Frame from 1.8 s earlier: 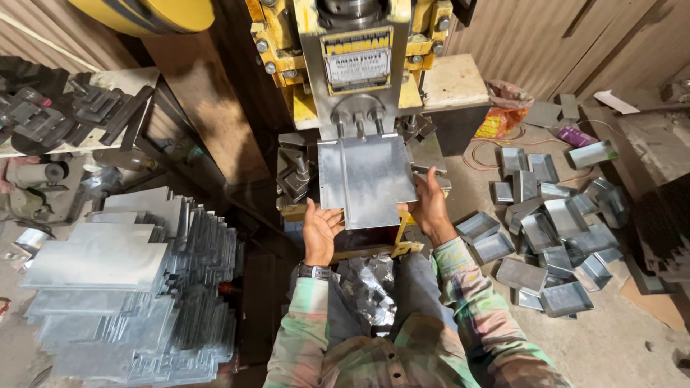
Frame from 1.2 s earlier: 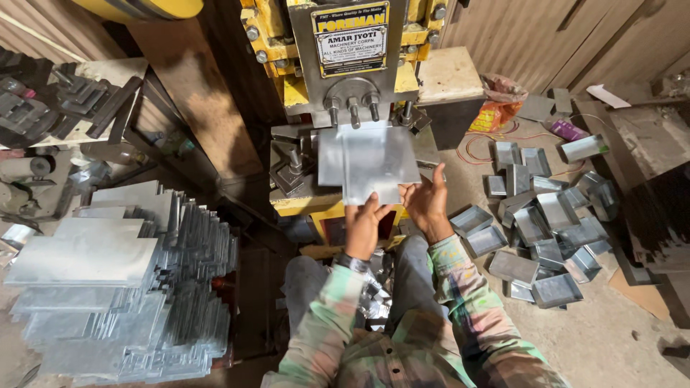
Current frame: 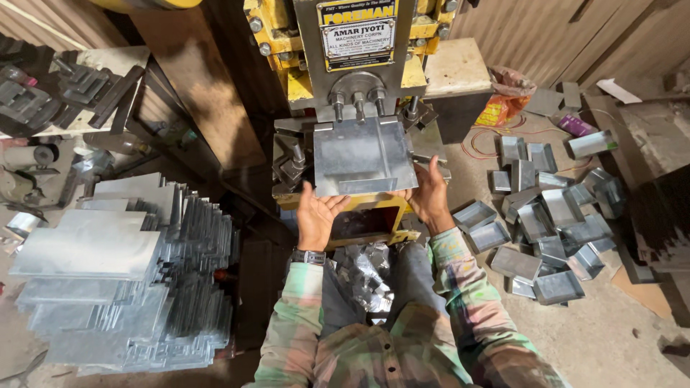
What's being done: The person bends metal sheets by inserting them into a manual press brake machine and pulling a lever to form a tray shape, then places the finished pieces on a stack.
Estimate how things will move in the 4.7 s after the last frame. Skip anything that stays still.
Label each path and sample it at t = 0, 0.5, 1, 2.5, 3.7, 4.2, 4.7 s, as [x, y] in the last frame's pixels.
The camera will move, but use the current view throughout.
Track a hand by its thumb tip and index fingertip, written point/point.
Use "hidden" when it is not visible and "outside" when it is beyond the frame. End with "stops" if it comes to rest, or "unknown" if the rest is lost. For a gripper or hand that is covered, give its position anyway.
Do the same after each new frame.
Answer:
galvanized metal sheet: [362, 156] [366, 134] [392, 151] [355, 146] [360, 149] [360, 144] [365, 132]
left hand: [303, 186]/[323, 188] [294, 199]/[337, 183] [291, 210]/[322, 197] [312, 223]/[338, 214] [324, 173]/[318, 169] [320, 169]/[314, 167] [337, 168]/[321, 139]
right hand: [436, 158]/[395, 160] [442, 155]/[394, 161] [435, 171]/[428, 174] [368, 152]/[354, 157] [398, 165]/[398, 159] [399, 160]/[401, 158] [395, 154]/[408, 128]

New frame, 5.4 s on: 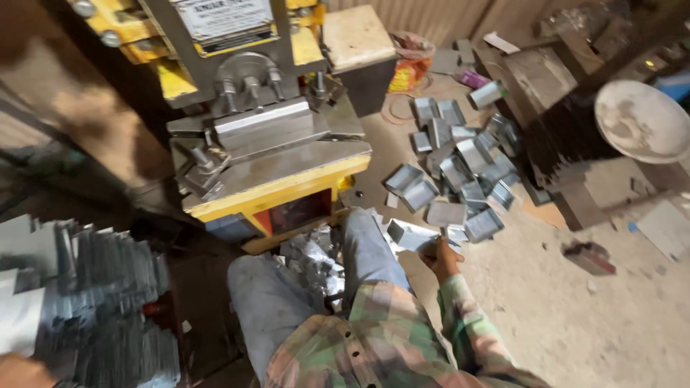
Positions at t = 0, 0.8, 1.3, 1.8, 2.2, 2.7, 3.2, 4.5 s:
galvanized metal sheet: [416, 237] [454, 169] stops
galvanized metal sheet: [15, 323] outside [42, 308] [298, 195] [289, 203] [299, 198] [280, 165] [307, 137]
left hand: [66, 341]/[60, 336] [74, 359]/[67, 359] [118, 348]/[107, 348] [264, 246]/[266, 235] [313, 248]/[297, 223] [267, 223]/[266, 207] [250, 207]/[258, 203] [295, 186]/[293, 170]
right hand: [434, 232]/[446, 234] [442, 218]/[438, 215] [401, 190]/[396, 190] [346, 200]/[335, 193] [327, 260]/[321, 237] [353, 191]/[345, 176] [324, 158]/[313, 151] [381, 142]/[346, 149]

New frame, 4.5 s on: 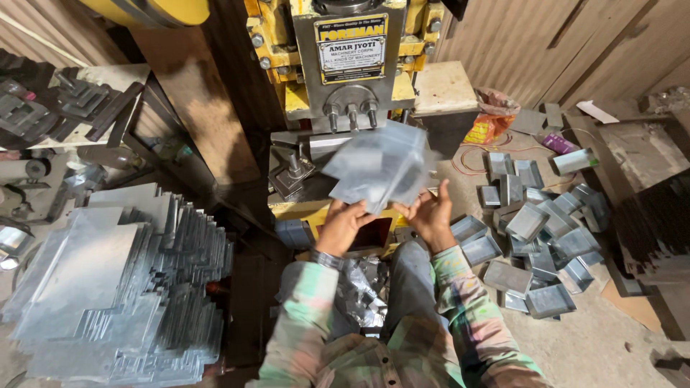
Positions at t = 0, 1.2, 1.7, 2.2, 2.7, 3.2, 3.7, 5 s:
galvanized metal sheet: [379, 165] [357, 178] [370, 167] [351, 172] [351, 168] [351, 150] [344, 200] [350, 160]
left hand: [360, 205]/[361, 192] [290, 203]/[327, 198] [325, 216]/[343, 214] [345, 246]/[350, 244] [340, 253]/[343, 253] [332, 252]/[339, 249] [278, 207]/[316, 201] [313, 186]/[309, 184]
right hand: [447, 182]/[411, 183] [429, 178]/[396, 172] [413, 181]/[409, 178] [361, 197]/[357, 210] [362, 184]/[349, 191] [366, 177]/[349, 175] [376, 202]/[374, 207] [389, 177]/[392, 178]

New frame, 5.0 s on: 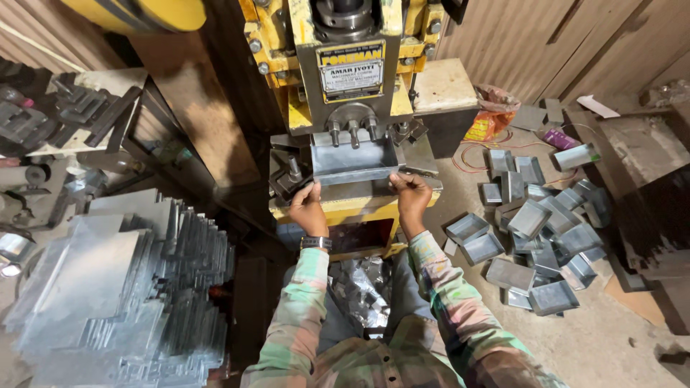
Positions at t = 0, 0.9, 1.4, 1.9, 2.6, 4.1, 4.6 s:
galvanized metal sheet: [354, 157] [417, 240] [551, 219] stops
galvanized metal sheet: [86, 278] [86, 278] [93, 267] [98, 259] [79, 287] [230, 265] [359, 208]
left hand: [317, 184]/[313, 182] [376, 268]/[379, 250] [192, 275]/[191, 274] [114, 279]/[78, 297] [93, 308]/[46, 344] [202, 353]/[208, 345] [338, 260]/[349, 256]
right hand: [393, 174]/[396, 175] [453, 241]/[441, 237] [572, 254]/[569, 259] [451, 284]/[452, 286] [452, 281]/[451, 281] [411, 246]/[397, 240] [397, 219]/[387, 221]

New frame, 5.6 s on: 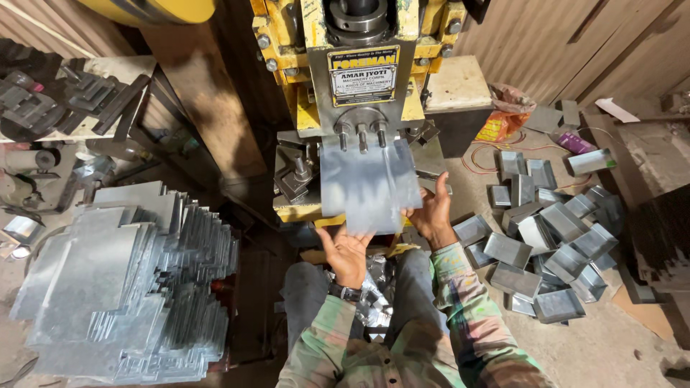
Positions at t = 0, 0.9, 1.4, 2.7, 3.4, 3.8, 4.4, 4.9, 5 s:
galvanized metal sheet: [369, 185] [404, 234] [362, 172] [376, 161] [361, 175] [358, 164] [361, 144] [358, 148] [355, 158]
left hand: [317, 231]/[358, 210] [342, 193]/[353, 191] [325, 199]/[332, 195] [301, 217]/[328, 210] [319, 236]/[333, 228] [310, 246]/[324, 239] [316, 238]/[336, 233] [310, 220]/[340, 217] [289, 205]/[329, 202]
right hand: [451, 169]/[396, 178] [460, 201]/[448, 196] [408, 184]/[396, 182] [425, 181]/[418, 177] [367, 207]/[363, 214] [360, 191]/[354, 199] [380, 168]/[356, 171] [368, 160]/[360, 164] [369, 169]/[365, 174]

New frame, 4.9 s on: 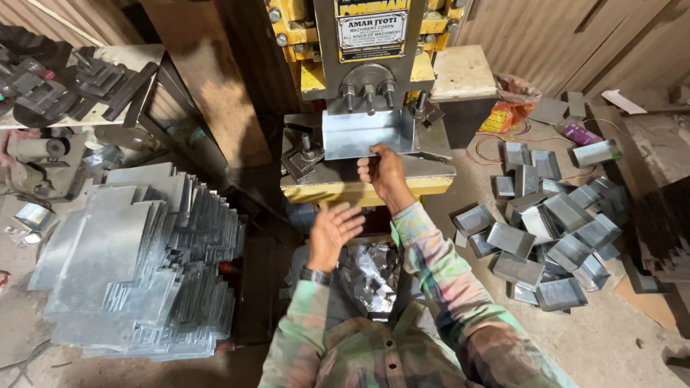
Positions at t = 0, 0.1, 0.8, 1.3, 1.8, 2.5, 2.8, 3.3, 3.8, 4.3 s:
galvanized metal sheet: [368, 135] [364, 144] [368, 139] [370, 137] [369, 126] [502, 277] [507, 324] [531, 202] stops
galvanized metal sheet: [97, 246] [97, 246] [97, 246] [97, 246] [97, 246] [97, 246] [97, 246] [97, 246] [97, 246] [82, 274]
left hand: [321, 204]/[350, 202] [301, 189]/[339, 188] [349, 160]/[342, 157] [333, 164]/[328, 164] [343, 149]/[325, 136] [259, 246]/[255, 243] unknown
right hand: [378, 147]/[369, 150] [379, 155]/[375, 160] [408, 163]/[408, 151] [411, 157]/[412, 157] [404, 155]/[411, 129] [527, 283]/[536, 295] [522, 310]/[555, 348] [589, 254]/[603, 266] [512, 276]/[509, 275] [493, 263]/[489, 260]

